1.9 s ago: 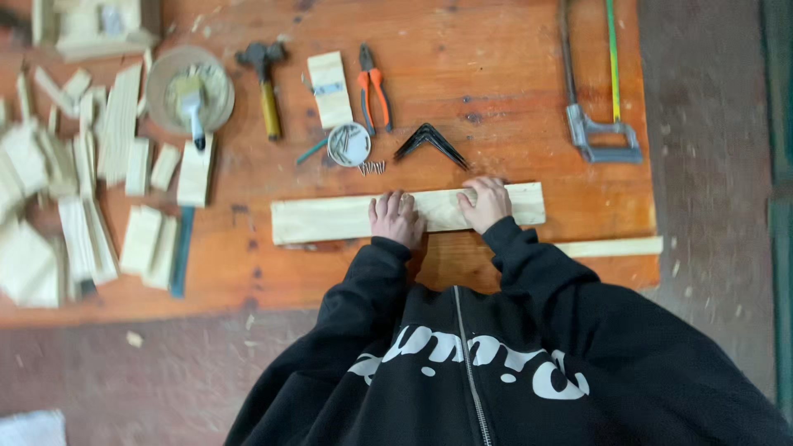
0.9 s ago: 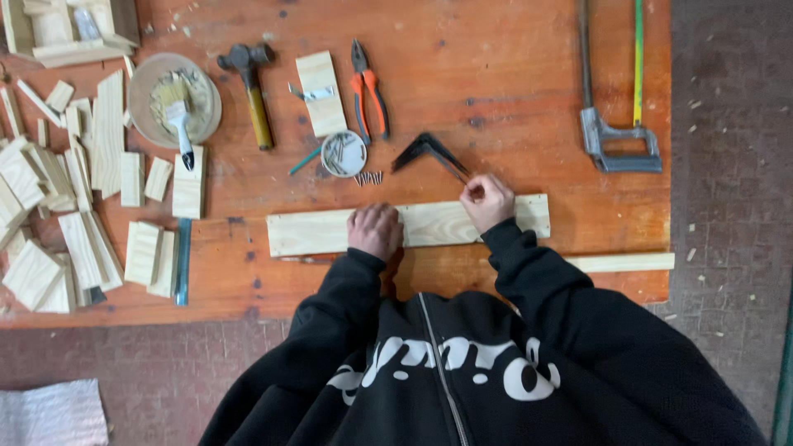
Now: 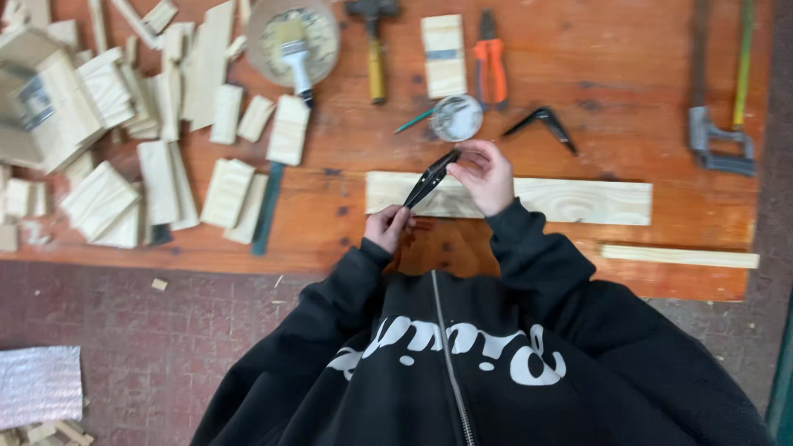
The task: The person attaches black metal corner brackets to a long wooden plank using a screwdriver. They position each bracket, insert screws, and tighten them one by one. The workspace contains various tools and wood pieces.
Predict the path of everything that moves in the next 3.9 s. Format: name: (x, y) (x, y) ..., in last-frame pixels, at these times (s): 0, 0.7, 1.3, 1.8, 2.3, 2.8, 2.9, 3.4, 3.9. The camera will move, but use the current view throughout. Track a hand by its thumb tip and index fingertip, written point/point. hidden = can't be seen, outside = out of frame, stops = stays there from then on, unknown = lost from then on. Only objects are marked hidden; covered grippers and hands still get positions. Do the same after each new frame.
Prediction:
black metal corner bracket: (432, 177) (388, 177) (381, 177) stops
left hand: (407, 210)/(417, 217) (362, 217)/(356, 212) (364, 214)/(356, 197) (367, 213)/(359, 189) stops
right hand: (449, 165)/(462, 144) (388, 175)/(391, 168) (386, 170)/(385, 167) stops

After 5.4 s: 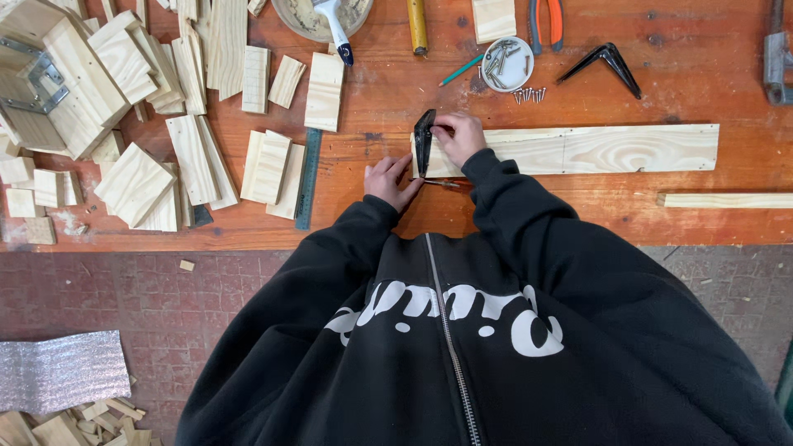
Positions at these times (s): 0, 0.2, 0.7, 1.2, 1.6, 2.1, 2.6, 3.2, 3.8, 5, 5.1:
small silver screw: hidden hidden hidden hidden hidden hidden hidden hidden (521, 96) (446, 152) (436, 159)
left hand: (420, 179)/(411, 157) (421, 179)/(411, 156) (421, 179)/(412, 156) (421, 179)/(411, 156) (422, 179)/(412, 157) (423, 179)/(412, 158) (422, 173)/(411, 157) (470, 175)/(472, 158) (499, 180)/(499, 147) (415, 164)/(417, 156) (418, 166)/(421, 156)
right hand: (435, 128)/(431, 123) (435, 128)/(432, 123) (435, 127)/(433, 123) (434, 128)/(432, 121) (433, 130)/(431, 122) (432, 129)/(430, 120) (432, 129)/(430, 120) (488, 117)/(489, 105) (522, 103)/(520, 95) (447, 155)/(448, 147) (438, 160)/(438, 154)

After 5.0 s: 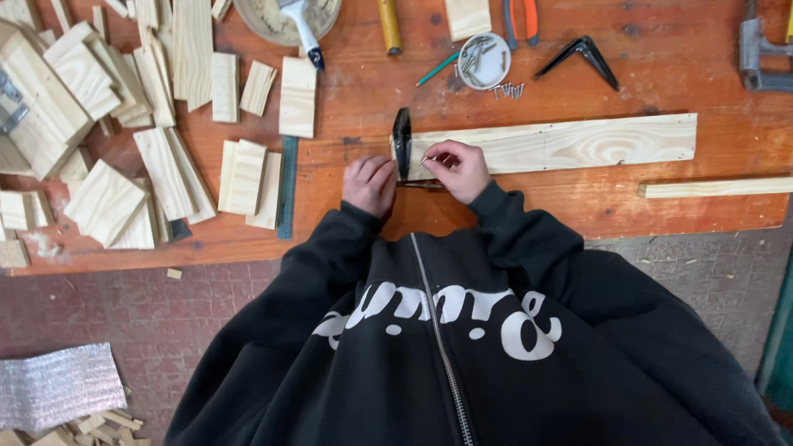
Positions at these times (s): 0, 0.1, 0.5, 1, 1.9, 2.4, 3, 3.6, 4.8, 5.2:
small red-handled screwdriver: (424, 185) (424, 185) hidden hidden hidden (438, 192) (439, 183) (427, 188) (428, 183) (423, 182)
small silver screw: (425, 159) (415, 166) (405, 176) (403, 180) (404, 181) hidden hidden hidden hidden hidden
right hand: (426, 162)/(426, 153) (417, 167)/(416, 161) (411, 174)/(405, 173) (407, 179)/(405, 178) (407, 183)/(411, 177) (462, 198)/(462, 193) (448, 185)/(450, 174) (431, 186)/(430, 179) (422, 176)/(427, 172) (417, 195)/(421, 181)

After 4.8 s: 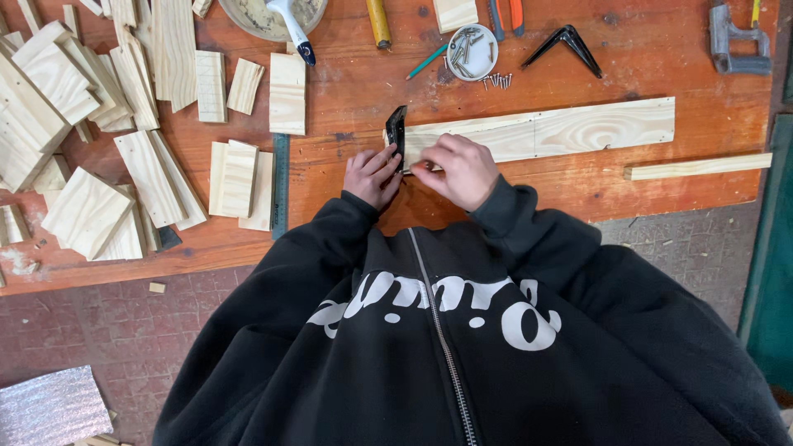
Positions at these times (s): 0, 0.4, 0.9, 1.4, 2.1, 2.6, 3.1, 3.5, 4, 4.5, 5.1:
small red-handled screwdriver: (428, 170) (422, 167) (419, 171) (417, 174) (425, 172) (428, 173) (428, 176) (419, 171) (442, 187) (446, 185) (431, 190)
left hand: (401, 171)/(401, 157) (401, 172)/(401, 158) (399, 175)/(401, 159) (401, 176)/(401, 160) (400, 175)/(401, 159) (399, 177)/(400, 159) (398, 176)/(401, 159) (398, 176)/(401, 157) (416, 175)/(429, 166) (466, 171)/(473, 156) (470, 168)/(472, 152)
right hand: (418, 165)/(423, 160) (413, 184)/(417, 170) (403, 179)/(406, 169) (415, 173)/(427, 173) (414, 178)/(425, 177) (430, 177)/(423, 173) (417, 180)/(422, 177) (415, 178)/(422, 177) (460, 193)/(461, 180) (475, 184)/(477, 173) (480, 94)/(479, 85)

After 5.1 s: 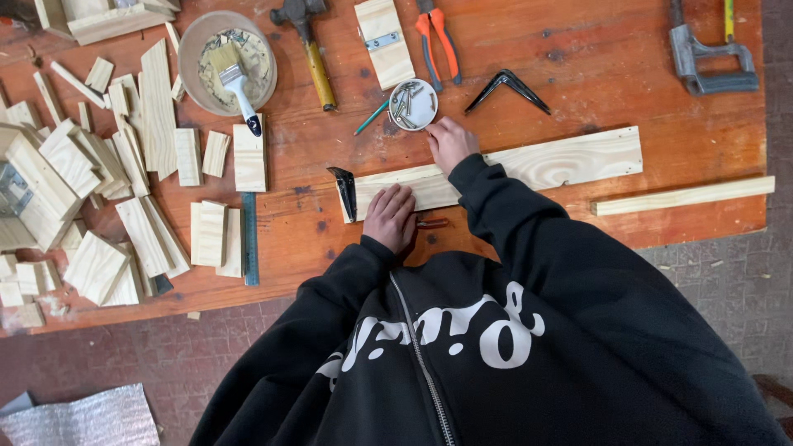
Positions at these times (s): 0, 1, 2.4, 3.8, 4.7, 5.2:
small red-handled screwdriver: (429, 224) (429, 224) (429, 224) (429, 224) (455, 208) (408, 163)
left hand: (417, 212)/(415, 197) (344, 198)/(322, 182) (357, 199)/(338, 176) (357, 197)/(338, 174) (353, 190)/(338, 175) (356, 190)/(340, 174)
right hand: (427, 139)/(426, 131) (362, 185)/(358, 181) (349, 184)/(353, 179) (352, 185)/(356, 180) (409, 222)/(411, 211) (349, 183)/(343, 172)

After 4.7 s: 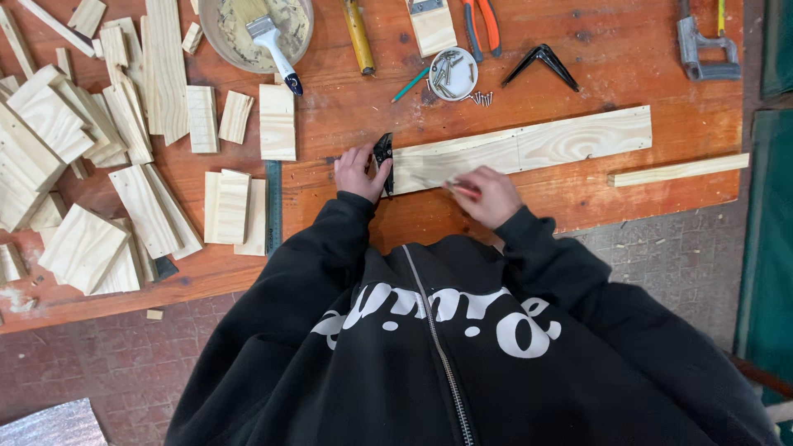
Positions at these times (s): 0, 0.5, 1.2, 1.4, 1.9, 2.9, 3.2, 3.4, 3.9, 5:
small red-handled screwdriver: (461, 188) (416, 143) (402, 143) (399, 148) (400, 150) (401, 150) hidden hidden hidden (439, 195)
left hand: (391, 160)/(374, 144) (392, 161)/(375, 144) (392, 157)/(374, 143) (391, 156)/(374, 144) (394, 158)/(375, 144) (393, 167)/(376, 142) (393, 166)/(376, 140) (393, 167)/(375, 141) (394, 165)/(377, 141) (428, 188)/(429, 177)
right hand: (455, 192)/(457, 181) (411, 147)/(409, 133) (399, 147)/(399, 138) (394, 144)/(400, 139) (398, 147)/(413, 145) (405, 160)/(406, 152) (402, 153)/(414, 145) (398, 155)/(406, 153) (400, 159)/(408, 153) (454, 198)/(455, 192)

